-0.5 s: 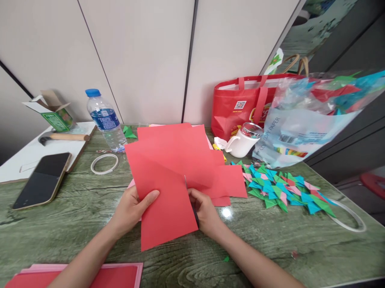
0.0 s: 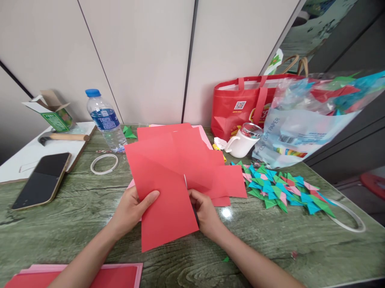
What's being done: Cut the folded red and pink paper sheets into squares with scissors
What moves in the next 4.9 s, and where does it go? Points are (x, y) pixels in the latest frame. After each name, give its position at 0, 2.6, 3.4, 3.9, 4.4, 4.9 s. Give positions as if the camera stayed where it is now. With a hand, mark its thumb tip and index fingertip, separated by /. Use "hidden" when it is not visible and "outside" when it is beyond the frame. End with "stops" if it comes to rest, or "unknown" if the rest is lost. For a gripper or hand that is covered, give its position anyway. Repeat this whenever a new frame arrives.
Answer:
black-handled scissors: (193, 206) (201, 195) hidden hidden (235, 174) (229, 174)
red paper sheet: (170, 182) (197, 164) (212, 196) (203, 133) (174, 178) (167, 157)
right hand: (175, 216)/(179, 204) (187, 194)/(193, 198) (185, 213)/(184, 199) unknown

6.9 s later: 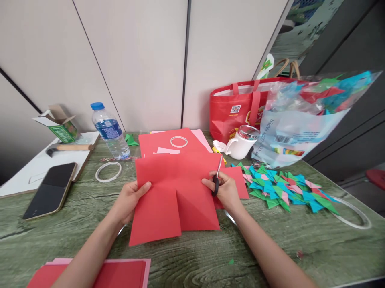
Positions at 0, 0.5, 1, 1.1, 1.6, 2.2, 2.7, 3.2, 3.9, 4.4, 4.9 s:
black-handled scissors: (217, 179) (195, 207) (191, 210) (191, 208) (191, 208) (196, 212) (191, 191) (190, 191) (190, 190) (190, 190) (195, 200)
red paper sheet: (174, 194) (169, 189) (170, 192) (170, 192) (171, 193) (174, 198) (175, 199) (175, 201) (175, 202) (174, 202) (175, 207)
left hand: (154, 185)/(156, 181) (153, 182)/(152, 181) (156, 183)/(156, 183) (157, 184)/(156, 184) (157, 184)/(157, 184) (160, 191)/(161, 193) (160, 192)/(161, 192) (160, 193)/(161, 194) (160, 193)/(161, 196) (159, 192)/(160, 193) (162, 196)/(162, 199)
right hand: (204, 179)/(209, 176) (190, 218)/(178, 193) (184, 224)/(174, 192) (181, 224)/(172, 195) (179, 221)/(171, 200) (178, 216)/(172, 201) (178, 219)/(175, 205) (177, 216)/(175, 207) (177, 218)/(177, 209) (179, 215)/(178, 209) (180, 215)/(180, 202)

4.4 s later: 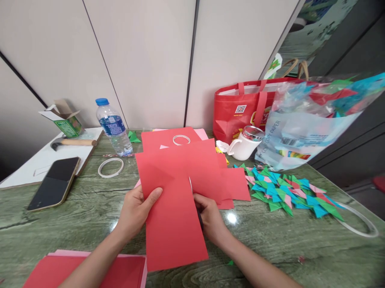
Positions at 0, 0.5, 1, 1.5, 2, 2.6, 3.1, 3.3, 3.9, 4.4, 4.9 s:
black-handled scissors: (192, 189) (196, 199) (196, 199) (198, 206) (195, 207) (197, 212) (197, 210) (197, 209) (199, 216) (193, 217) (193, 202)
red paper sheet: (175, 200) (176, 205) (176, 206) (176, 206) (171, 215) (171, 216) (169, 217) (168, 217) (169, 220) (152, 208) (140, 184)
left hand: (161, 189)/(161, 191) (163, 193)/(163, 196) (163, 193)/(164, 196) (163, 194)/(162, 197) (163, 194)/(163, 196) (164, 198)/(164, 198) (164, 200)/(165, 201) (165, 199)/(165, 201) (164, 203)/(165, 198) (160, 190)/(163, 193) (152, 191)/(156, 184)
right hand: (179, 214)/(179, 207) (180, 213)/(181, 201) (181, 212)/(181, 202) (182, 210)/(181, 203) (178, 215)/(178, 207) (179, 218)/(178, 202) (179, 220)/(179, 208) (179, 217)/(180, 210) (187, 212)/(182, 196) (180, 219)/(172, 212) (182, 196)/(172, 203)

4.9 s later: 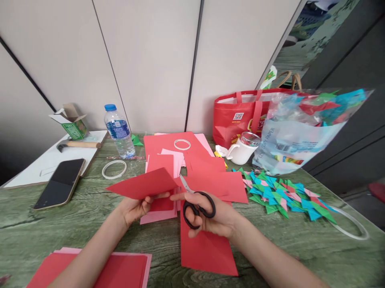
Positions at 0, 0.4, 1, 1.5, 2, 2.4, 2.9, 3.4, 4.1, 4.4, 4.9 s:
black-handled scissors: (195, 201) (191, 208) (188, 218) (192, 212) (195, 212) (195, 213) (195, 213) (193, 198) (192, 196) (192, 196) (194, 206)
red paper sheet: (144, 185) (156, 218) (159, 218) (168, 219) (170, 221) stops
left hand: (155, 192)/(159, 186) (162, 190)/(162, 189) (165, 185)/(165, 189) (170, 189)/(169, 193) (171, 191)/(168, 197) (174, 195)/(169, 197) stops
right hand: (185, 195)/(175, 202) (182, 205)/(177, 204) (177, 219)/(170, 214) (179, 217)/(172, 210) (179, 214)/(176, 204) (178, 215)/(179, 207) (179, 214)/(181, 208) (179, 218)/(183, 211) (178, 218)/(181, 209) (178, 219)/(178, 205) (179, 214)/(178, 206)

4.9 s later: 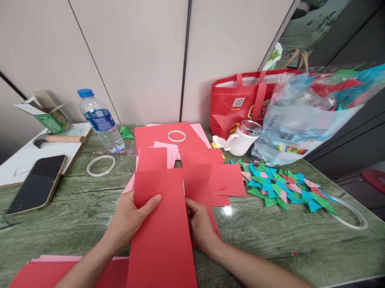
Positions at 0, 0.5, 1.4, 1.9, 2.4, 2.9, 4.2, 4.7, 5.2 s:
black-handled scissors: (186, 206) (189, 212) (188, 208) (189, 211) (190, 205) (190, 204) (190, 203) (212, 187) (190, 230)
red paper sheet: (161, 227) (161, 227) (162, 227) (162, 227) (165, 228) (165, 228) (159, 230) (195, 204) (195, 199)
red paper strip: (198, 197) (198, 197) (198, 197) (198, 197) (198, 197) (198, 197) (198, 197) (198, 197) (219, 235)
left hand: (162, 195)/(159, 198) (165, 197)/(162, 200) (164, 197)/(163, 201) (165, 197)/(163, 200) (168, 198)/(167, 199) (168, 200)/(167, 200) (162, 194)/(160, 196) (151, 184)/(143, 167) (163, 206)/(152, 172)
right hand: (170, 217)/(168, 207) (169, 216)/(172, 206) (170, 215)/(170, 201) (170, 214)/(171, 204) (172, 210)/(172, 198) (172, 211)/(173, 199) (176, 203)/(181, 205) (201, 191)/(205, 191) (193, 238)/(186, 228)

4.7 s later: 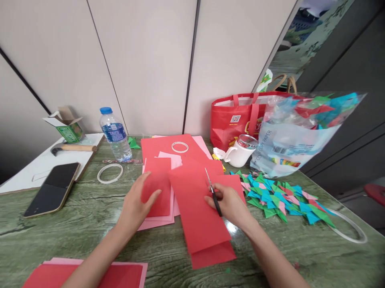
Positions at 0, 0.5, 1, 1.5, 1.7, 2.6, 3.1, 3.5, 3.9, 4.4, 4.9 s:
black-handled scissors: (214, 194) (194, 237) (195, 202) (188, 202) (188, 202) (198, 200) (198, 202) (201, 198) (212, 187) (223, 181) (215, 183)
red paper sheet: (199, 208) (198, 204) (208, 195) stops
red paper strip: (212, 253) (220, 234) (230, 220) stops
folded red paper sheet: (158, 184) (158, 184) (159, 184) (163, 188) (165, 187) (169, 180) (165, 178) (176, 201) (178, 190) (177, 179) (169, 172)
left hand: (159, 190)/(152, 174) (167, 213)/(159, 180) (166, 204)/(157, 178) (152, 187)/(144, 177) (156, 188)/(147, 176) (157, 189)/(156, 177) (161, 195)/(162, 188) (171, 215)/(178, 207) (162, 197)/(167, 193) (155, 191)/(160, 184) (157, 198)/(160, 192)
right hand: (204, 198)/(207, 198) (196, 245)/(190, 235) (183, 202)/(186, 197) (177, 202)/(181, 195) (176, 202)/(180, 194) (185, 200)/(191, 192) (185, 203)/(190, 193) (192, 194)/(186, 185) (201, 185)/(206, 178) (211, 178)/(218, 174) (201, 185)/(209, 178)

